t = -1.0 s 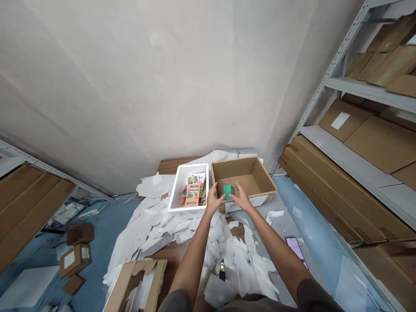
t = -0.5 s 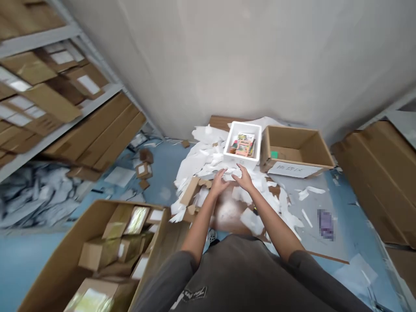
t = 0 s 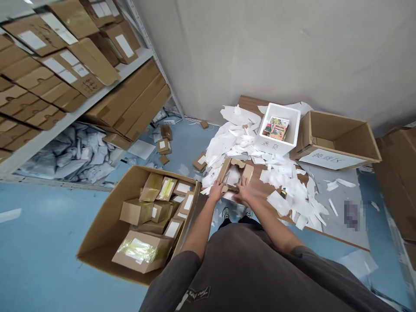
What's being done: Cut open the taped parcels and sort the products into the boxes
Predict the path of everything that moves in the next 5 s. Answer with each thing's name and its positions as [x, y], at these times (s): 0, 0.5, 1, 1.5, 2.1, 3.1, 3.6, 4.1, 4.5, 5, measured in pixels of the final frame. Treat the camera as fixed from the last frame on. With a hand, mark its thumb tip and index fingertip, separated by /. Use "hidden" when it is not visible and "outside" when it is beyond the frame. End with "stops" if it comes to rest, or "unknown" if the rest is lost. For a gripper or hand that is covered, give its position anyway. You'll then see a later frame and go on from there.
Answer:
torn-open empty cardboard box: [234, 176] [246, 174] [336, 219] [374, 311] [314, 282] stops
small parcel with yellow tape and white label: [151, 188] [151, 188] [151, 188] [151, 188] [151, 188] [151, 188] [151, 188] [155, 186] [155, 189] [137, 210]
left hand: [228, 193]/[227, 185] [242, 191]/[240, 186] [352, 242]/[350, 235] outside [349, 240]/[355, 229] [176, 242]/[163, 234] [167, 211]/[148, 207] [165, 197]/[153, 191] [163, 199]/[152, 192] [149, 223]/[133, 210]
right hand: [231, 194]/[234, 185] [252, 193]/[250, 193] [363, 255]/[359, 251] outside [394, 270]/[405, 262] [191, 216]/[178, 205] [172, 193]/[156, 186] [170, 192]/[153, 190] [169, 189]/[152, 190] [161, 204]/[136, 208]

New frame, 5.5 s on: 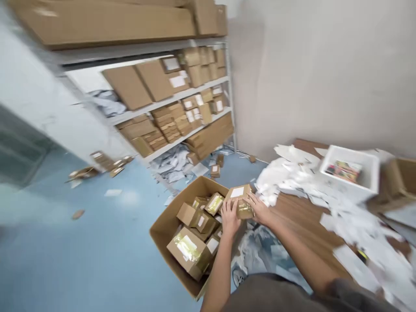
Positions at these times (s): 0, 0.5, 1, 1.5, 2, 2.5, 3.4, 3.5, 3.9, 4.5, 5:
small parcel with yellow tape and white label: [240, 201] [317, 233] [322, 229] [321, 221] [317, 221] [319, 221] [326, 220] [327, 218] [323, 230] [323, 222] [321, 213]
left hand: [237, 217]/[238, 199] [309, 236]/[321, 219] [325, 233]/[314, 209] [311, 233]/[312, 216] [312, 233]/[321, 222] [313, 235]/[313, 219] [324, 219]/[323, 206] [325, 226]/[326, 214] [323, 214]/[317, 203] [323, 218]/[319, 207] [315, 223]/[317, 208]
right hand: [252, 214]/[242, 199] [326, 247]/[326, 223] [325, 241]/[336, 230] [328, 247]/[335, 232] [316, 238]/[334, 232] [322, 235]/[329, 222] [334, 225]/[339, 214] [334, 231]/[335, 219] [334, 219]/[334, 214] [340, 227]/[338, 218] [331, 230]/[329, 215]

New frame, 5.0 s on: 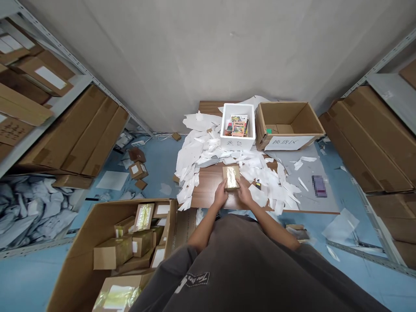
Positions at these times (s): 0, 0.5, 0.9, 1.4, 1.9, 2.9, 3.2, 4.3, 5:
small parcel with yellow tape and white label: [231, 178] [228, 175] [230, 175] [232, 177] [232, 178] [232, 179] [232, 179] hidden [232, 189]
black and yellow utility knife: [257, 185] [257, 185] [258, 185] [257, 185] [261, 183] [235, 171] [234, 170] [256, 200] [251, 185]
left hand: [227, 191]/[226, 178] [228, 184]/[224, 170] [224, 189]/[223, 168] [231, 188]/[224, 171] [231, 190]/[226, 171] [234, 190]/[229, 172] [232, 190]/[229, 170] unknown
right hand: [238, 190]/[235, 178] [237, 180]/[237, 168] [258, 193]/[257, 185] [256, 188]/[258, 187] [258, 184]/[262, 183] [233, 171]/[234, 170] [233, 175]/[234, 170] [249, 195]/[251, 194] [246, 186]/[249, 181]

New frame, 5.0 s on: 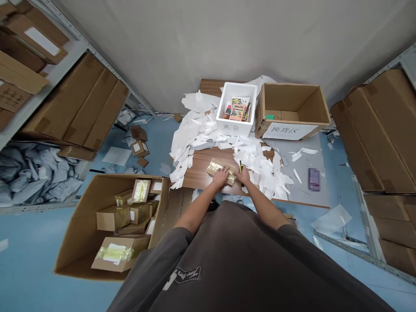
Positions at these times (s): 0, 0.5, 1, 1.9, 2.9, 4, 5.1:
black and yellow utility knife: [242, 172] [240, 178] [241, 178] [240, 183] [240, 176] [239, 177] [242, 185]
left hand: [227, 183]/[229, 174] [227, 185]/[229, 174] [225, 186]/[229, 174] [229, 176]/[228, 164] [220, 172]/[215, 165] [224, 184]/[224, 173] [223, 184]/[223, 170]
right hand: [236, 171]/[240, 167] [240, 179]/[239, 178] [239, 179]/[241, 180] [239, 186]/[240, 182] [231, 171]/[237, 168] [234, 173]/[235, 175] [229, 179]/[235, 181]

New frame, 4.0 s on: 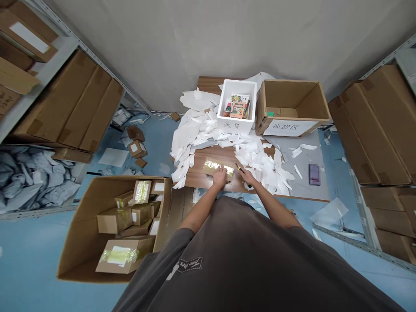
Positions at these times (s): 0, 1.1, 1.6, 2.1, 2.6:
black and yellow utility knife: [242, 174] [245, 182] [242, 188] [240, 179] [243, 176]
left hand: [227, 182]/[227, 170] [226, 182]/[226, 168] [228, 180]/[227, 169] [224, 171]/[222, 159] [224, 167]/[223, 159]
right hand: [237, 170]/[237, 172] [233, 177]/[239, 178] [232, 183]/[238, 185] [238, 178]/[238, 180] [243, 178]/[246, 176]

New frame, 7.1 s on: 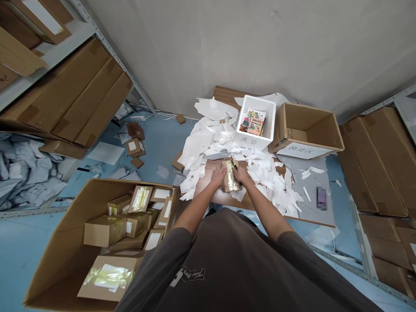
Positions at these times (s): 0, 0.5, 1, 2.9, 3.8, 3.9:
small parcel with yellow tape and white label: [231, 175] [231, 175] [233, 176] [227, 186] stops
black and yellow utility knife: [235, 168] [231, 169] [238, 193] [253, 200] [248, 189] [247, 188]
left hand: [225, 190]/[229, 168] [225, 188]/[229, 169] [227, 189]/[230, 169] [229, 200]/[234, 186] [230, 196]/[234, 185] [230, 195]/[234, 185]
right hand: [231, 169]/[232, 173] [226, 178]/[231, 173] [225, 188]/[228, 186] [245, 195]/[247, 198] unknown

